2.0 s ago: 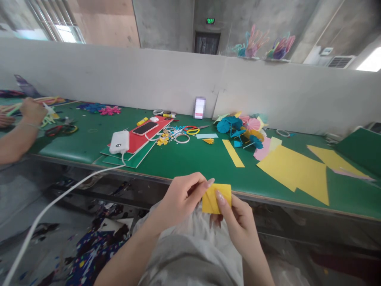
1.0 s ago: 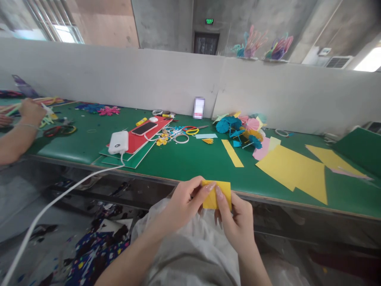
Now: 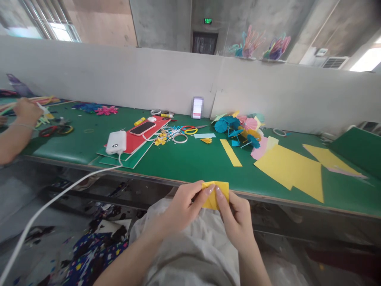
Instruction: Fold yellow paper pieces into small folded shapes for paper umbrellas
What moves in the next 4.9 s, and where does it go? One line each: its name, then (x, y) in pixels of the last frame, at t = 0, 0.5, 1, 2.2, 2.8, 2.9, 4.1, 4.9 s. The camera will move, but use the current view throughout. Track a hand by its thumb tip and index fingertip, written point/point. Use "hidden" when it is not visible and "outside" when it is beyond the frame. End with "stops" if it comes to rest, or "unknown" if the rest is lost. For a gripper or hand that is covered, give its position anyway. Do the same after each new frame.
small folded yellow paper square: (215, 195) (217, 193) (217, 190) (219, 185) (210, 195) (211, 197) (202, 168) (201, 167)
left hand: (211, 188)/(204, 205) (213, 191)/(209, 204) (214, 191)/(210, 204) (213, 193)/(212, 202) (210, 180)/(202, 194) (212, 181)/(201, 195) (208, 157)/(197, 166) (202, 177)/(205, 165)
right hand: (218, 193)/(224, 214) (219, 191)/(225, 212) (220, 190)/(223, 211) (221, 186)/(221, 206) (223, 188)/(216, 212) (225, 187)/(217, 212) (197, 164)/(199, 169) (203, 171)/(199, 161)

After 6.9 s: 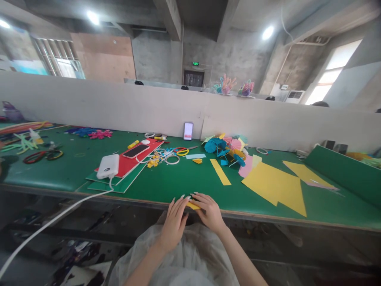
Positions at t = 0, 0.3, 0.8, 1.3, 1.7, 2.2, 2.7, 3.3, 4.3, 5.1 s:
left hand: (183, 213)/(191, 200) (183, 204)/(185, 211) (183, 210)/(186, 213) (186, 220)/(186, 217) (188, 210)/(184, 214) (195, 200)/(186, 202) (197, 198)/(189, 205) (199, 198)/(187, 211) (195, 204)/(183, 218) (195, 201)/(189, 214)
right hand: (195, 206)/(189, 202) (191, 208)/(193, 220) (210, 201)/(186, 219) (195, 211)/(186, 210) (195, 209)/(184, 209) (188, 211)/(187, 218) (195, 214)/(189, 225) (194, 219)/(193, 225) (192, 220)/(191, 231) (192, 217)/(190, 224)

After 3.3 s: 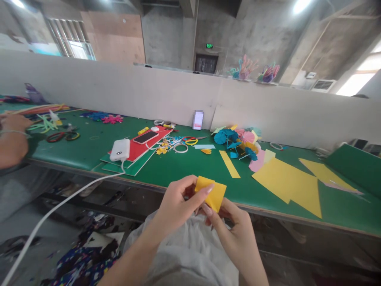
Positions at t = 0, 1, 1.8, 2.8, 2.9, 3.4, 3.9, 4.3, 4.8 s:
left hand: (211, 187)/(197, 200) (207, 193)/(192, 206) (207, 190)/(199, 203) (206, 190)/(200, 205) (206, 190)/(199, 205) (205, 190)/(195, 205) (202, 187)/(194, 203) (201, 187)/(194, 203) (199, 185)/(194, 200)

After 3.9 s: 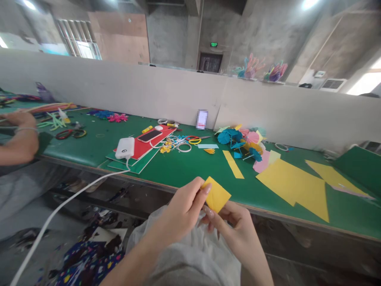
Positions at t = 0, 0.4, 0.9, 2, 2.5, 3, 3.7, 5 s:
right hand: (205, 209)/(201, 214) (206, 208)/(205, 218) (208, 210)/(207, 218) (207, 212)/(211, 219) (206, 214)/(210, 219) (207, 213)/(209, 223) (207, 211)/(207, 220) (205, 211)/(204, 209)

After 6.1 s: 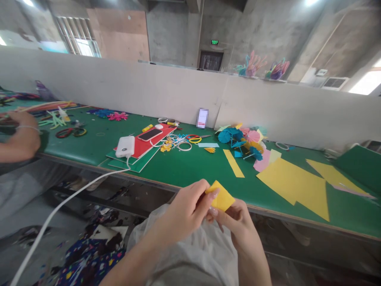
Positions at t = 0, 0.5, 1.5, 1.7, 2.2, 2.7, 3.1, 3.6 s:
left hand: (214, 191)/(205, 205) (211, 188)/(205, 201) (216, 197)/(204, 211) (216, 196)/(205, 211) (206, 185)/(199, 209) (214, 190)/(208, 205) (210, 190)/(199, 203) (211, 189)/(204, 204)
right hand: (210, 207)/(208, 214) (212, 206)/(209, 212) (207, 211)/(204, 223) (208, 212)/(205, 224) (208, 212)/(205, 220) (209, 207)/(202, 217) (209, 206)/(204, 225) (218, 197)/(213, 230)

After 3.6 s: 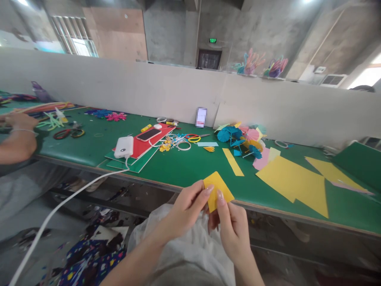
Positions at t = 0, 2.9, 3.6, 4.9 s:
small folded yellow paper square: (217, 191) (217, 196) (226, 208) (224, 200)
left hand: (210, 188)/(203, 203) (212, 195)/(202, 212) (217, 207)/(217, 220) (217, 204)/(220, 183)
right hand: (217, 196)/(212, 229) (222, 249)/(234, 213) (218, 230)/(223, 212) (227, 207)/(232, 214)

